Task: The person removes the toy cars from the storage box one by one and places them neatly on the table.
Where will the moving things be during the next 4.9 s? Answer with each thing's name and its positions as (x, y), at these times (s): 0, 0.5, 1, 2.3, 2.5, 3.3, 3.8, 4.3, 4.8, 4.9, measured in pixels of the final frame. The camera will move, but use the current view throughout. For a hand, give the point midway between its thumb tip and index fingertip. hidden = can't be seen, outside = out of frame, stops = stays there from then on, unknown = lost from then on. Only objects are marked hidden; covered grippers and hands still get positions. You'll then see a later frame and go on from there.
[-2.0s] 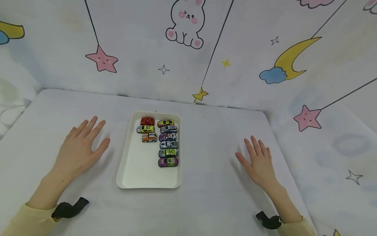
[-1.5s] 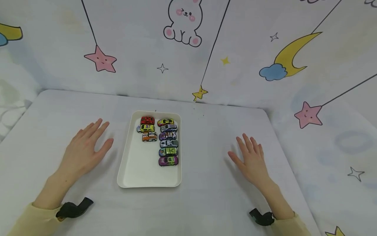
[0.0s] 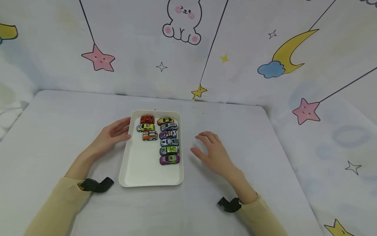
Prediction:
purple and green toy car: (170, 159) (170, 159) (169, 160) (167, 160) (169, 155) (197, 133) (202, 132) (203, 130) stops
right hand: (194, 145) (174, 157) (170, 161) (168, 162) (171, 158) (198, 135) (204, 132) (205, 130) (205, 127) (205, 127)

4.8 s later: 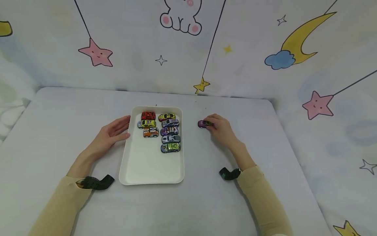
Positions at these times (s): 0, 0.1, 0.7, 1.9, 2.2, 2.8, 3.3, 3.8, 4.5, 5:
right hand: (207, 124) (208, 124) (207, 125) (187, 134) (178, 144) (170, 150) (170, 152) (169, 154) (168, 154) (172, 151)

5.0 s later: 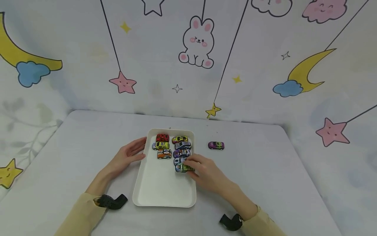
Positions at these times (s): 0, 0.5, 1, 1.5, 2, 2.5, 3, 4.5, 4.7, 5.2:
green and blue toy car: (184, 168) (190, 163) (203, 157) (211, 155) (216, 154) (217, 153) stops
right hand: (186, 170) (192, 164) (205, 159) (213, 156) (218, 154) (220, 154) (220, 152) (217, 151) (209, 153) (189, 161)

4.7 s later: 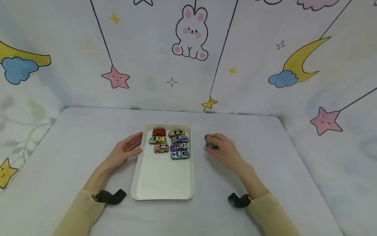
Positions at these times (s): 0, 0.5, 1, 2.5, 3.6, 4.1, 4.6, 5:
pale blue and white toy car: (180, 155) (180, 155) (180, 156) (178, 159) (185, 152) (196, 149) (204, 149) (208, 151)
right hand: (206, 146) (186, 155) (180, 157) (178, 160) (187, 155) (198, 152) (206, 151) (210, 152)

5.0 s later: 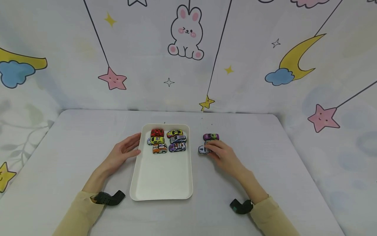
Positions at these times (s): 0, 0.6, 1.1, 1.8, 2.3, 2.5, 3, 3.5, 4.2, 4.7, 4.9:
pale blue and white toy car: (206, 150) (210, 152) (211, 152) stops
right hand: (208, 151) (212, 152) (214, 152) (215, 152) (215, 152) (215, 152) (216, 151) (215, 152) (200, 149) (183, 149) (179, 148)

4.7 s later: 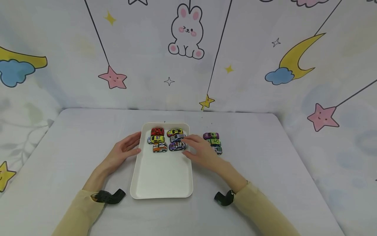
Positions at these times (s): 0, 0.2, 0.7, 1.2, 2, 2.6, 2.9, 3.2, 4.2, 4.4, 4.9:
purple and white toy car: (177, 146) (177, 146) (177, 147) (177, 147) (177, 149) (177, 149) (177, 150) (176, 152) (185, 148) (188, 148) (199, 146)
right hand: (183, 148) (179, 147) (178, 146) (178, 147) (178, 148) (177, 149) (177, 150) (177, 151) (186, 149) (189, 148) (201, 146)

